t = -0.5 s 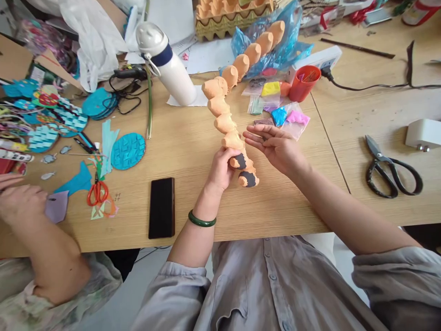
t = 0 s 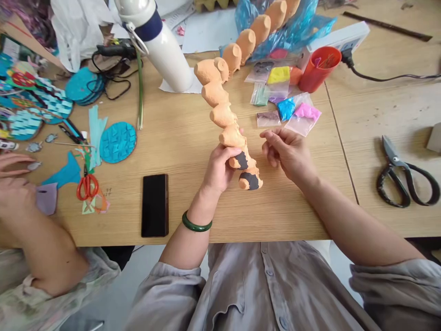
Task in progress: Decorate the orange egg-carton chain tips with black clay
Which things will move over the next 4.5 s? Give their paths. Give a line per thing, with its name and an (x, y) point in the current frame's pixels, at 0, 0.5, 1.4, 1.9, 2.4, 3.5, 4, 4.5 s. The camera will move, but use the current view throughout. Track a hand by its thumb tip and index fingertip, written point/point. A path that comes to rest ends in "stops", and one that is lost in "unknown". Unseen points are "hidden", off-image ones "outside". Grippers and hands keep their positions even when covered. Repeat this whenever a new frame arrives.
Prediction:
orange egg-carton strip with black clay rings: (226, 124) (227, 125) (227, 125) (227, 124) (220, 124) (212, 126) (227, 124) (251, 120)
small bit of black clay: (268, 138) (270, 141) (264, 135) (259, 144) (258, 148) (249, 149) hidden hidden
left hand: (242, 147)/(241, 134) (242, 145)/(237, 143) (243, 145)/(238, 138) (243, 144)/(240, 139) (245, 140)/(237, 135) (242, 138)/(232, 132) (246, 141)/(243, 128) (244, 136)/(250, 136)
right hand: (261, 126)/(263, 137) (266, 145)/(261, 131) (260, 131)/(260, 131) (255, 136)/(261, 141) (253, 143)/(259, 142) (252, 151)/(246, 150) (251, 138)/(252, 161) (253, 142)/(254, 157)

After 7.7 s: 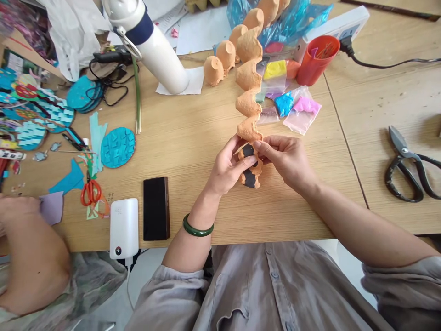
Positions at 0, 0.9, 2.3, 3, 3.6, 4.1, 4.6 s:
left hand: (262, 156)/(255, 134) (256, 152)/(256, 134) (257, 156)/(250, 124) (252, 158)/(249, 122) (257, 163)/(245, 121) (254, 160)/(249, 124) (258, 161)/(254, 126)
right hand: (248, 137)/(252, 153) (249, 137)/(254, 156) (255, 128)/(254, 143) (258, 122)/(252, 140) (250, 130)/(253, 149) (252, 134)/(259, 152) (251, 131)/(259, 151)

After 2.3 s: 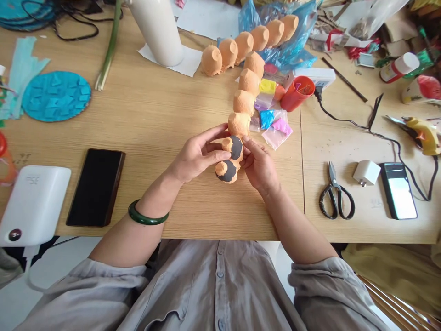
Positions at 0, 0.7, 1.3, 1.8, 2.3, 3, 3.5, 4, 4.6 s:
orange egg-carton strip with black clay rings: (241, 114) (242, 114) (237, 117) (239, 119) (241, 121) (239, 122) (245, 112) (230, 108) (226, 112)
left hand: (234, 154)/(235, 124) (230, 155)/(234, 122) (233, 162)/(231, 120) (231, 158)/(234, 124) (234, 160)/(238, 126) (229, 166)/(239, 131) (228, 144)/(234, 137) (230, 147)/(231, 140) (223, 138)/(228, 136)
right hand: (239, 129)/(234, 143) (243, 125)/(233, 139) (234, 129)/(232, 148) (235, 133)/(237, 152) (235, 130)/(236, 151) (230, 134)/(233, 153) (245, 130)/(245, 142) (241, 131)/(235, 144) (233, 155)/(234, 158)

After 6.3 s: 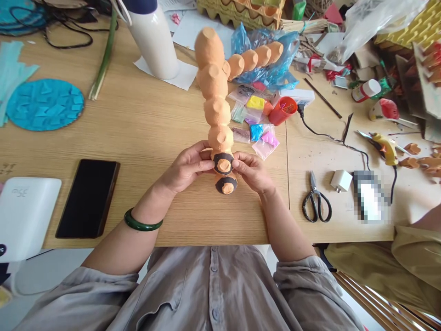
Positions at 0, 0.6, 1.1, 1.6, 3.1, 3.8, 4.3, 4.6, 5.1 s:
orange egg-carton strip with black clay rings: (220, 127) (217, 132) (212, 135) (218, 132) (223, 131) (228, 127) (226, 128) (218, 132) (216, 133)
left hand: (219, 163)/(221, 148) (220, 161)/(221, 161) (223, 168)/(225, 152) (226, 163)/(225, 155) (221, 162)/(221, 139) (224, 171)/(224, 138) (224, 169)/(226, 150) (226, 169)/(224, 162) (225, 163)/(222, 160)
right hand: (230, 161)/(229, 168) (221, 165)/(226, 173) (219, 165)/(224, 174) (228, 159)/(221, 166) (230, 154)/(226, 158) (231, 155)/(230, 165) (234, 155)/(226, 163) (229, 158)/(230, 168) (222, 161)/(222, 171)

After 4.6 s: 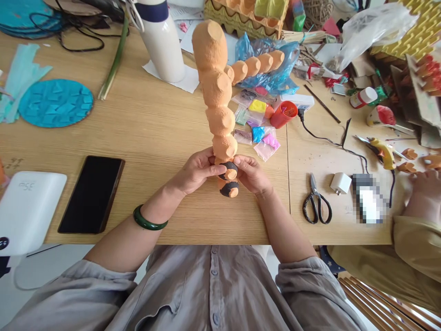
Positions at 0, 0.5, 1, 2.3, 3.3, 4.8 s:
orange egg-carton strip with black clay rings: (223, 131) (220, 133) (213, 141) (216, 150) (213, 154) (214, 165)
small clear bag of black clay: (245, 97) (245, 97) (245, 97) (245, 97) hidden (215, 154)
left hand: (230, 167)/(227, 161) (228, 162)/(225, 159) (223, 150)/(221, 153) (210, 143)/(202, 127) (223, 158)/(226, 148) (213, 158)/(219, 130)
right hand: (233, 156)/(232, 168) (225, 159)/(224, 170) (226, 149)/(226, 164) (222, 159)/(230, 171) (251, 98)/(244, 99) (228, 153)/(228, 157)

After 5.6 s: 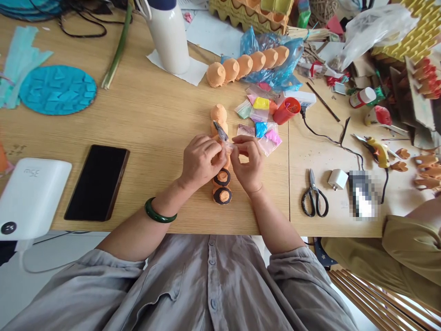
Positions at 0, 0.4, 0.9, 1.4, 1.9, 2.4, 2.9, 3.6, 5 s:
small clear bag of black clay: (223, 138) (225, 141) (232, 138) (219, 149) (216, 148) (217, 150) (215, 151) (211, 155) (207, 151)
left hand: (224, 148)/(219, 159) (223, 152)/(219, 164) (216, 138)/(214, 132) (208, 124)/(200, 148) (205, 124)/(198, 147) (209, 126)/(199, 149) (208, 125)/(203, 148) (202, 129)/(212, 127) (197, 123)/(208, 130)
right hand: (233, 145)/(232, 151) (230, 148)/(221, 135) (237, 143)/(230, 132) (225, 152)/(233, 151) (231, 149)/(218, 152) (224, 150)/(212, 151) (214, 158)/(208, 148) (208, 161)/(199, 152) (217, 161)/(215, 160)

